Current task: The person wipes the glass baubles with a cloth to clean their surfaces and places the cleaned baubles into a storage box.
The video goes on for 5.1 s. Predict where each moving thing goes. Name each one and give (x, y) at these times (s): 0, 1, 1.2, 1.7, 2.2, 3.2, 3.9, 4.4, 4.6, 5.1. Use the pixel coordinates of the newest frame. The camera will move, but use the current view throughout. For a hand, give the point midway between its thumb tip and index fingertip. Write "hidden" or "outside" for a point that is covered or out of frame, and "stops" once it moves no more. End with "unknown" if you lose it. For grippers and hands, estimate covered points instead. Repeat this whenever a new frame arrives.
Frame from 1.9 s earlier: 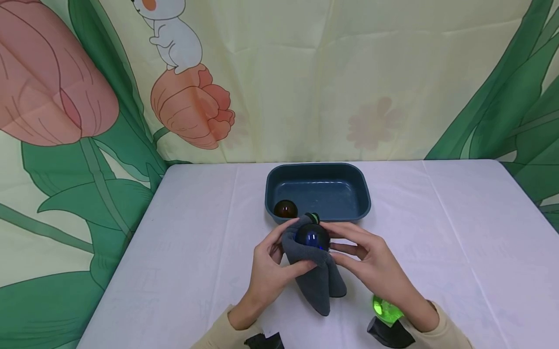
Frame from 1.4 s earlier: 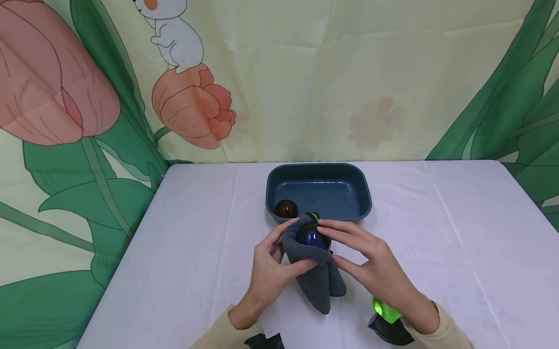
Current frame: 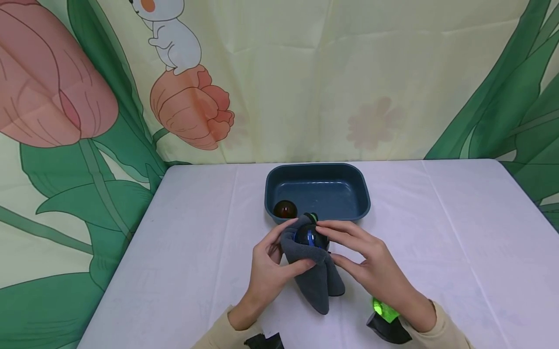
gray cloth: (314, 273) (313, 272) (313, 273) (313, 272) (313, 273) (313, 271) (311, 267) (307, 261) stops
blue glass bauble: (311, 238) (311, 238) (311, 238) (311, 238) (312, 238) (315, 238) (319, 235) (323, 228) (325, 221) (326, 206)
right hand: (327, 246) (327, 248) (326, 248) (326, 242) (325, 247) (326, 243) (328, 240) (330, 232) (332, 225) (331, 210)

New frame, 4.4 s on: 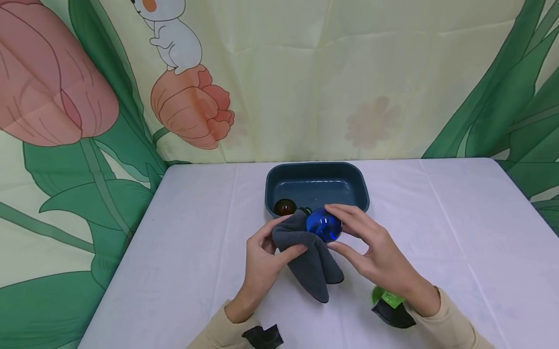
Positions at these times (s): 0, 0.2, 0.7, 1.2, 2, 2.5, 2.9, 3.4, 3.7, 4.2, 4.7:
blue glass bauble: (323, 225) (326, 218) (326, 204) (323, 198) (319, 199) (319, 203) (318, 204) (309, 206) stops
left hand: (302, 230) (302, 229) (301, 233) (302, 237) (303, 241) (306, 241) unknown
right hand: (331, 230) (332, 222) (331, 208) (323, 200) (318, 198) (317, 202) (316, 201) (320, 198) (328, 200) (347, 215) (364, 243)

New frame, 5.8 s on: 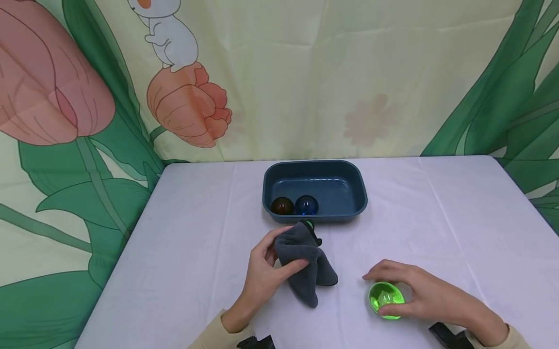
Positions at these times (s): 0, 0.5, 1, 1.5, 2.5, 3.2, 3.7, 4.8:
green glass bauble: (386, 300) (387, 300) (384, 295) (373, 269) (342, 234) (324, 231) (321, 230) (311, 225)
right hand: (374, 299) (378, 301) (376, 298) (365, 272) (337, 235) (320, 228) (316, 225) (325, 226)

